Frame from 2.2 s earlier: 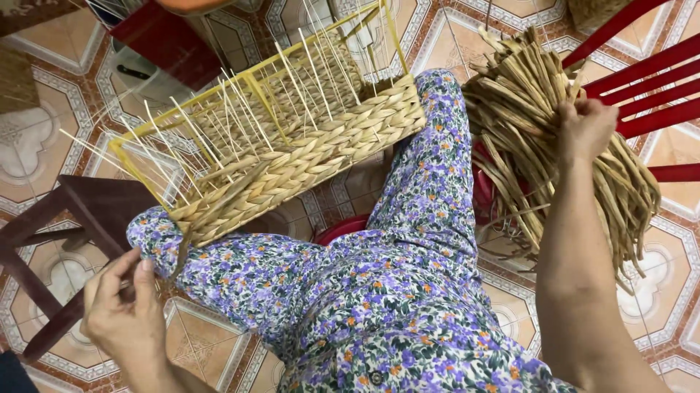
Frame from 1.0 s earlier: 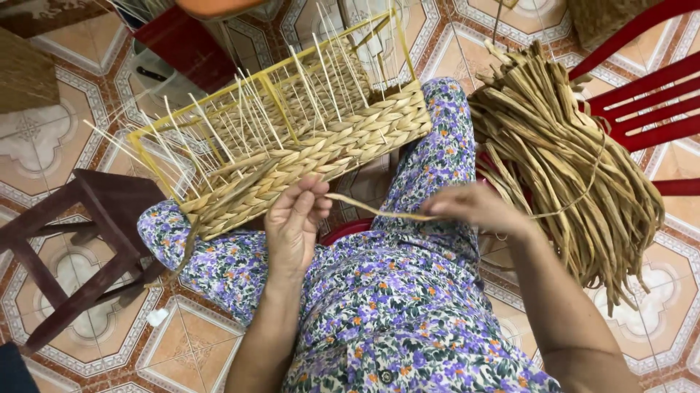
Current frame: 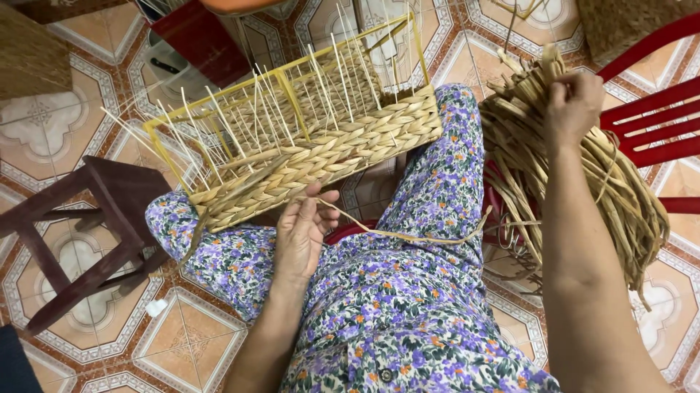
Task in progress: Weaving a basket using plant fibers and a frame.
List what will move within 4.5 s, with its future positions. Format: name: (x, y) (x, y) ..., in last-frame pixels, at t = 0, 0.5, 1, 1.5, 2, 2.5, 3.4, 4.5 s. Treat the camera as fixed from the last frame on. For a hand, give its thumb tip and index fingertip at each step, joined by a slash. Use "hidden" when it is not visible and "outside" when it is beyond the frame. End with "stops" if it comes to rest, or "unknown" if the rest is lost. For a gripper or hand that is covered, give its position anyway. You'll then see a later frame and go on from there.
thin dried fiber strand: (410, 238) (425, 224) (409, 197) (395, 172) (156, 196) (166, 212) (183, 237) (220, 165)
wide dried fiber strand: (552, 66) (463, 111) (503, 169) (487, 166) (243, 164) (217, 195) (169, 249) (211, 211)
left hand: (309, 202)/(319, 187) (372, 159)/(381, 145) (404, 150)/(412, 129) (386, 134)/(400, 139) outside/(9, 192) unknown
right hand: (558, 84)/(558, 90) (477, 116)/(463, 114) (424, 145)/(421, 133) (410, 153)/(411, 132) (563, 117)/(554, 112) (424, 94)/(415, 89) (298, 181)/(301, 181) (261, 167)/(266, 166)

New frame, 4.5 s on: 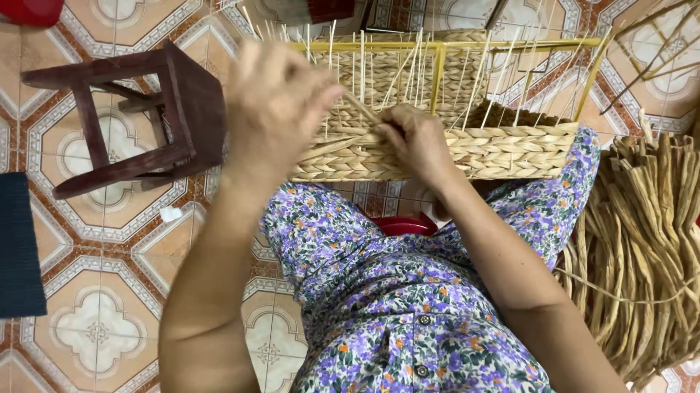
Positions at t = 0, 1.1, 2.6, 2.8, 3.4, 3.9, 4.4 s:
thin dried fiber strand: (359, 107) (258, 175) (249, 151) (262, 134) (325, 138) (270, 71) (196, 122)
wide dried fiber strand: (328, 147) (263, 170) (322, 135) (336, 136) (331, 138) (247, 150) (242, 144)
left hand: (348, 98)/(336, 84) (354, 154)/(343, 125) (340, 130)/(320, 100) (337, 140)/(329, 131) (315, 146)/(320, 137) (328, 123)/(330, 118) (331, 112)/(333, 102)
right hand: (379, 124)/(381, 126) (376, 111)/(377, 111) (358, 129)/(352, 133) (361, 120)/(357, 122) (356, 122)/(347, 113) (350, 121)/(352, 121) (343, 124)/(343, 127)

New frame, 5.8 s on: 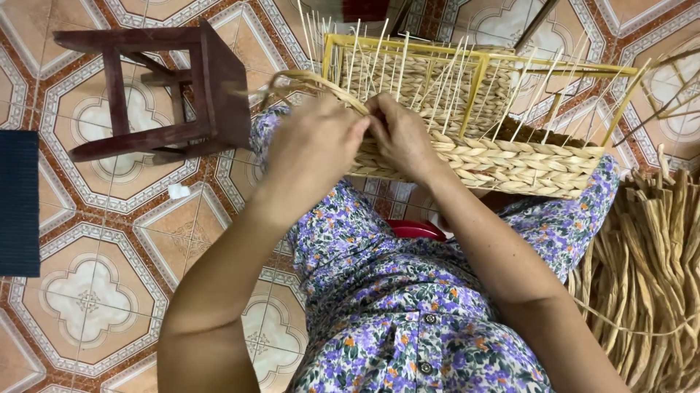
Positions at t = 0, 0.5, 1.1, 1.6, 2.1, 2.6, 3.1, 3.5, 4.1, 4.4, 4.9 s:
thin dried fiber strand: (317, 82) (323, 75) (330, 142) (329, 134) (315, 60) (234, 99) (290, 139) stops
wide dried fiber strand: (306, 76) (312, 73) (332, 129) (328, 122) (267, 120) (328, 128) (292, 124) stops
long dried fiber strand: hidden hidden hidden hidden hidden hidden hidden hidden (687, 202) (629, 226) (339, 135)
left hand: (361, 121)/(352, 116) (342, 83)/(352, 92) (317, 131)/(309, 117) (325, 145)/(316, 135) (341, 111)/(341, 115) (331, 114)/(321, 101) (265, 130)/(258, 114) (215, 153)/(206, 137) (425, 172)/(432, 164) (623, 233)/(639, 205) (157, 48)/(197, 32)
right hand: (369, 117)/(370, 117) (372, 114)/(372, 117) (362, 117)/(365, 122) (358, 121)/(355, 119) (353, 113)/(350, 116) (346, 118)/(343, 120) (438, 118)/(436, 96) (668, 227)/(693, 225) (690, 218)/(689, 208) (620, 238)/(615, 228) (660, 256)/(663, 248)

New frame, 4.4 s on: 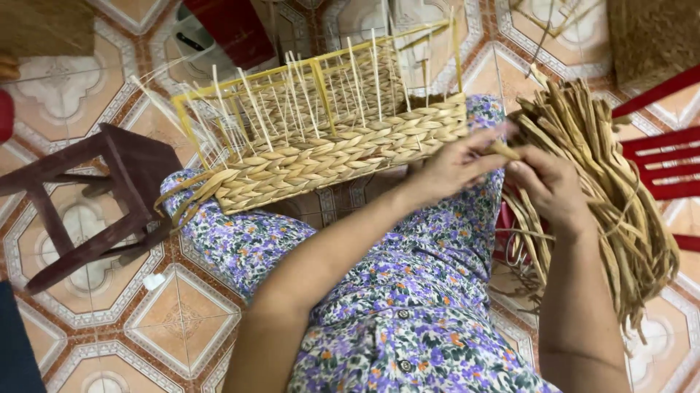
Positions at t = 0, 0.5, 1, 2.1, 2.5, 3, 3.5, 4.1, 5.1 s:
partly woven basket on yellow frame: (326, 126) (326, 126) (326, 126) (326, 112) (328, 112) (317, 114) (334, 112) (333, 109) (326, 110)
long dried fiber strand: (509, 153) (226, 180) outside (131, 207) (157, 215) (206, 172) (204, 115) (204, 108) (171, 172)
left hand: (499, 163)/(504, 132) outside/(24, 151) outside (237, 175)/(230, 171) (234, 192)/(211, 170) (178, 179)/(167, 170) (210, 159)/(211, 155) (205, 152)/(210, 153) (108, 212)/(103, 203)
right hand: (511, 166)/(505, 158) (573, 163)/(571, 155) (306, 139)/(297, 130) (234, 185)/(238, 185) (221, 144)/(230, 146) (209, 171)/(211, 168) (217, 149)/(220, 140) (221, 162)/(220, 162) (259, 147)/(247, 144)

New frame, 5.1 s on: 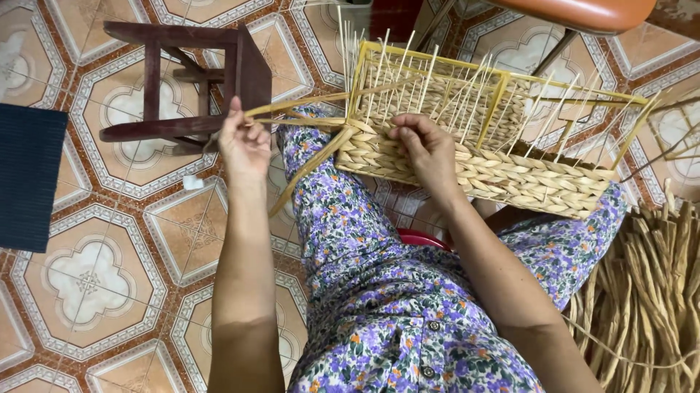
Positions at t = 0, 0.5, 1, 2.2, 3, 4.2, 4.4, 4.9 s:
partly woven basket on yellow frame: (487, 131) (487, 132) (487, 131) (490, 121) (499, 172) (505, 173) (513, 174) (507, 168)
long dried fiber strand: (295, 104) (286, 129) (319, 116) (344, 96) (497, 212) (501, 165) (514, 175) (469, 159)
left hand: (242, 112)/(242, 102) (224, 116)/(234, 118) (342, 145)/(330, 140) (307, 67)/(312, 59) (406, 166)/(396, 129) (610, 225)/(604, 236) (649, 214)/(646, 221) (621, 237)/(673, 225)
right hand: (404, 129)/(395, 121) (392, 127)/(382, 117) (363, 110)/(358, 104) (398, 117)/(402, 113) (620, 228)/(632, 197) (630, 236)/(637, 228) (638, 235)/(641, 228) (626, 228)/(621, 215)

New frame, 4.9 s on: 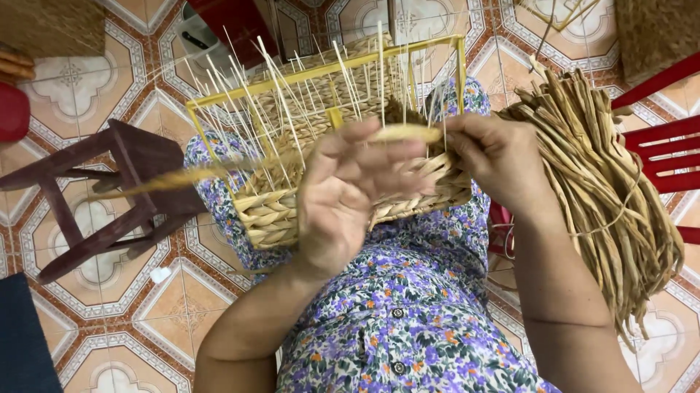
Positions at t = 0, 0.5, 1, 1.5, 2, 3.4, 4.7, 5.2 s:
long dried fiber strand: (273, 160) (308, 205) (403, 158) (297, 167) (262, 191) (235, 256) (250, 161) (249, 168)
left hand: (333, 184)/(378, 146) (438, 193)/(415, 157) (387, 167)/(373, 182) (429, 128)/(430, 127) (409, 169)/(382, 98) (398, 185)/(408, 148) (366, 155)/(350, 148) (368, 183)/(357, 170)
right hand: (453, 135)/(443, 127) (451, 132)/(453, 118) (427, 162)/(426, 149) (446, 144)/(445, 139) (421, 149)/(413, 136) (450, 118)/(452, 113) (412, 137)/(412, 135) (396, 174)/(387, 146)

